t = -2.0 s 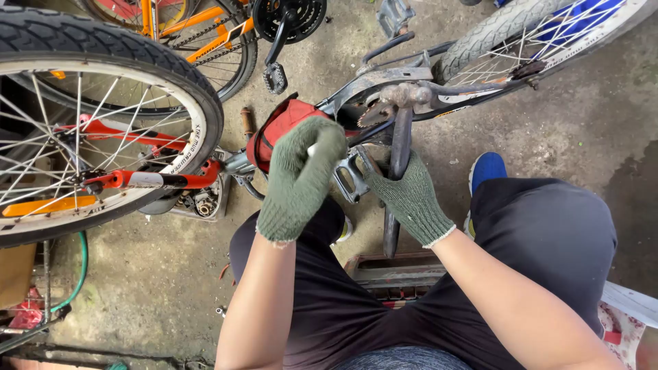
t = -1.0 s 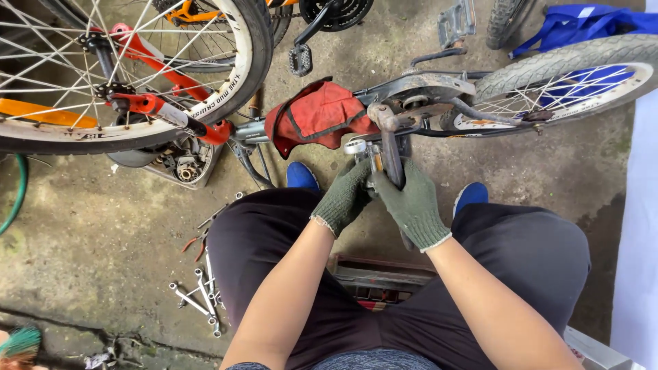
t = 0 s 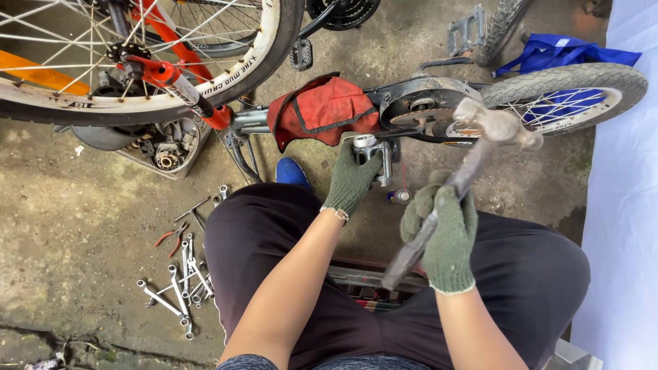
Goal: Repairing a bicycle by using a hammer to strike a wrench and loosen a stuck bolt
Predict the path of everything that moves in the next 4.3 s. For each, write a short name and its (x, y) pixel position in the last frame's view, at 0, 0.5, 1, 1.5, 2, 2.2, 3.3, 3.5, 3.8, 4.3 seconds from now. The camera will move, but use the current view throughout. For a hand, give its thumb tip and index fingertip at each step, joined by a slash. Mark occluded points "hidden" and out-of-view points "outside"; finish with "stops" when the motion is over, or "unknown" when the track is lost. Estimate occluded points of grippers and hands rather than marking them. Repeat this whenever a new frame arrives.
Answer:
ball-peen hammer: (461, 180) (442, 186) (448, 186) (461, 191) (456, 192) (452, 202) (454, 180) (415, 189) (415, 177) (380, 200)
silver combination wrench: (367, 145) (363, 147) (357, 150) (357, 145) (352, 146) (357, 143) (357, 130) (357, 132) (360, 132) (342, 145)
left hand: (379, 145)/(364, 136) (387, 149)/(365, 140) (382, 147)/(366, 141) (379, 148)/(369, 148) (377, 148)/(369, 149) (382, 151)/(374, 151) (393, 141)/(379, 138) (390, 139)/(379, 142) (387, 136)/(377, 140) (380, 143)/(378, 143)
right hand: (439, 183)/(435, 186) (414, 200)/(411, 184) (435, 187)/(432, 183) (438, 203)/(447, 194) (426, 213)/(436, 194) (415, 211)/(420, 196) (419, 206)/(424, 185) (427, 197)/(403, 204) (405, 204)/(399, 193) (378, 222)/(372, 215)

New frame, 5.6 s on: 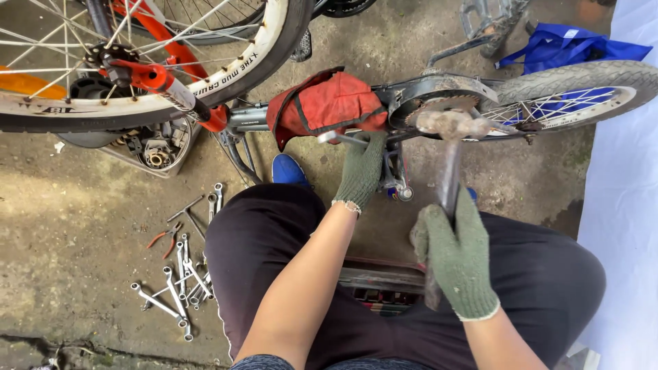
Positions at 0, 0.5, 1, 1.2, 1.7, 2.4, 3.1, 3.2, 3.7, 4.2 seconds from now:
ball-peen hammer: (447, 189) (382, 204) (425, 180) (379, 200) (386, 200) (416, 198) (432, 196) (494, 191) (473, 194) (509, 196)
silver combination wrench: (347, 139) (334, 153) (347, 141) (338, 145) (337, 144) (356, 141) (360, 145) (360, 139) (353, 121) (439, 116)
left hand: (386, 132)/(382, 140) (370, 133)/(369, 138) (385, 134)/(387, 137) (379, 142)/(377, 135) (374, 128)/(374, 127) (385, 135)/(389, 132) (391, 144)/(393, 141) (391, 134)/(390, 132) (391, 135)/(384, 131) (404, 139)/(395, 121)
right hand: (434, 203)/(457, 173) (380, 225)/(378, 196) (395, 220)/(396, 191) (376, 226)/(382, 193) (379, 229)/(376, 199) (370, 233)/(366, 199) (389, 244)/(391, 237) (383, 242)/(386, 225) (440, 212)/(459, 189) (482, 208)/(487, 202)

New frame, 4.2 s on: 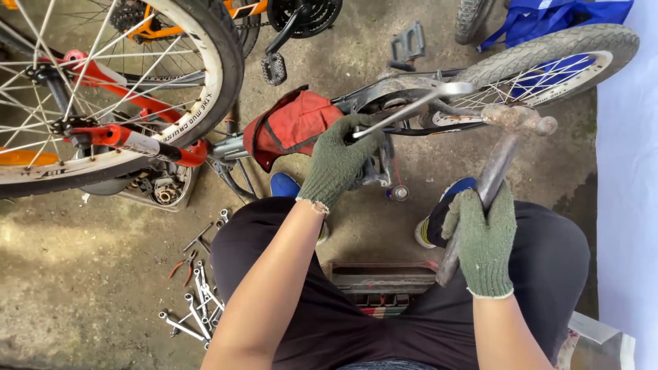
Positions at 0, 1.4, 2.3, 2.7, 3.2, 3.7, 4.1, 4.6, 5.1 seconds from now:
ball-peen hammer: (491, 177) (477, 76) (519, 63) (522, 71) (522, 78) (576, 67) (586, 56) (568, 25) (567, 11)
silver combination wrench: (408, 109) (439, 107) (480, 88) (484, 94) (486, 95) (539, 88) (530, 88) (500, 68) (510, 55)
grey metal bicycle pedal: (374, 166) (392, 164) (425, 153) (436, 149) (438, 152) (434, 151) (431, 151) (433, 152) (459, 131)
left hand: (379, 138)/(368, 122) (402, 159)/(382, 126) (412, 159)/(409, 114) (423, 157)/(415, 114) (419, 159)/(416, 116) (425, 145)/(417, 117) (431, 151)/(415, 113) (430, 159)/(408, 115) (465, 114)/(472, 82)
right hand: (466, 193)/(471, 186) (428, 94)/(461, 73) (498, 69)/(509, 51) (517, 67)/(524, 52) (525, 63)/(532, 46) (553, 56)/(569, 23) (569, 58)/(594, 9) (533, 39)/outside (497, 74)/(508, 38)

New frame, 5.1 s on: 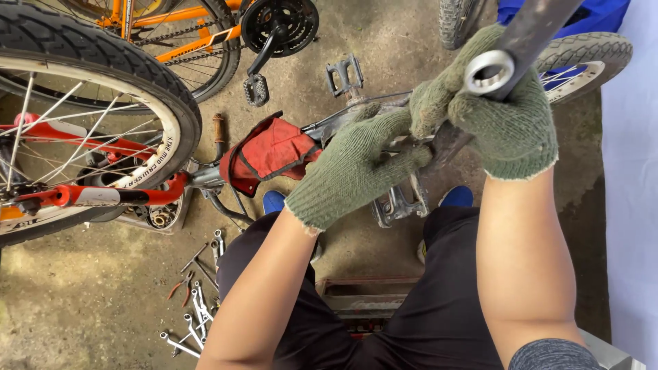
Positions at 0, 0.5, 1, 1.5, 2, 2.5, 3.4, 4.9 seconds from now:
ball-peen hammer: (524, 43) (535, 63) (526, 83) (517, 77) (438, 122) (375, 133) (477, 180) (404, 209)
silver combination wrench: (465, 95) (447, 119) (444, 135) (423, 137) (372, 163) (335, 161) (373, 163) (331, 158)
grey metal bicycle pedal: (398, 199) (398, 199) (398, 199) (372, 200) (355, 204) (348, 210) (347, 203) (351, 205)
left hand: (421, 160)/(427, 123) (420, 156)/(426, 134) (408, 161)/(419, 141) (371, 201)/(349, 172) (368, 196)/(339, 164) (347, 178)/(349, 156) (334, 158)/(343, 149) (360, 155)/(358, 144)
right hand: (452, 115)/(461, 75) (451, 139)/(452, 100) (443, 153)/(437, 124) (442, 139)/(451, 114) (377, 176)/(381, 150) (328, 173)/(355, 143) (451, 170)/(464, 159) (385, 214)/(395, 180)

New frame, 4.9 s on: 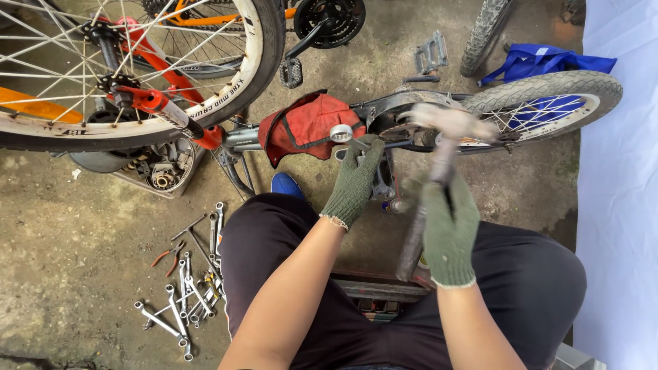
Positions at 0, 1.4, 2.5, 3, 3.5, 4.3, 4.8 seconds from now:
ball-peen hammer: (437, 180) (415, 171) (494, 183) (498, 189) (523, 193) (449, 193) (478, 195)
silver combination wrench: (356, 142) (337, 136) (343, 140) (350, 138) (351, 137) (325, 152) (340, 148)
grey metal bicycle pedal: (381, 177) (379, 163) (383, 172) (385, 175) (381, 179) (368, 172) (371, 171)
left hand: (386, 141)/(380, 135) (376, 129)/(372, 131) (375, 139)/(384, 144) (380, 141)/(384, 143) (387, 142)/(383, 144) (368, 125)/(364, 126) (357, 148)/(355, 129)
right hand: (421, 182)/(430, 155) (397, 194)/(421, 144) (428, 202)/(452, 177) (428, 204)/(453, 178) (474, 215)/(440, 215) (421, 202)/(446, 180) (447, 206)/(475, 181)

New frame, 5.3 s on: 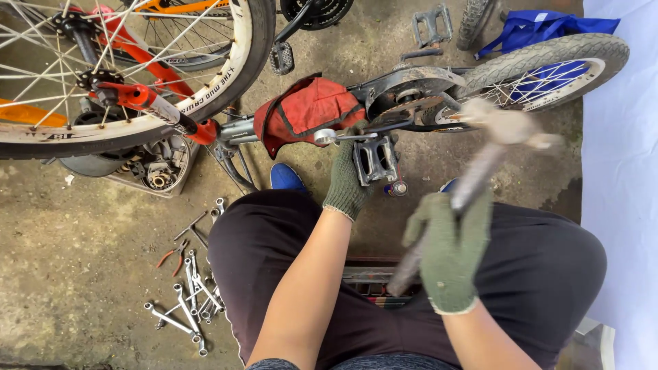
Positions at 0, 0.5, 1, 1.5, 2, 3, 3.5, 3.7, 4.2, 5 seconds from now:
ball-peen hammer: (470, 183) (426, 178) (465, 165) (498, 190) (474, 179) (462, 185) (393, 208) (465, 171) (457, 178) (399, 129)
silver combination wrench: (349, 137) (346, 131) (358, 138) (366, 151) (359, 152) (361, 121) (344, 142) (348, 146) (343, 152) (363, 130)
grey metal bicycle pedal: (375, 160) (380, 160) (379, 161) (387, 164) (382, 163) (385, 159) (375, 176) (384, 164) (384, 168) hidden
left hand: (355, 135)/(364, 133) (368, 143)/(365, 145) (364, 140)/(374, 139) (364, 144)/(355, 151) (374, 136)/(383, 138) (368, 125)/(383, 125) (357, 143)/(364, 136) (357, 144)/(361, 138) (349, 172)/(341, 173) (369, 120)/(374, 123)
right hand: (424, 202)/(447, 172) (395, 192)/(410, 184) (411, 198)/(422, 175) (425, 212)/(439, 182) (431, 192)/(456, 177) (430, 209)/(439, 180) (381, 229)/(383, 194) (425, 195)/(439, 176) (416, 201)/(432, 180) (356, 159)/(407, 115)

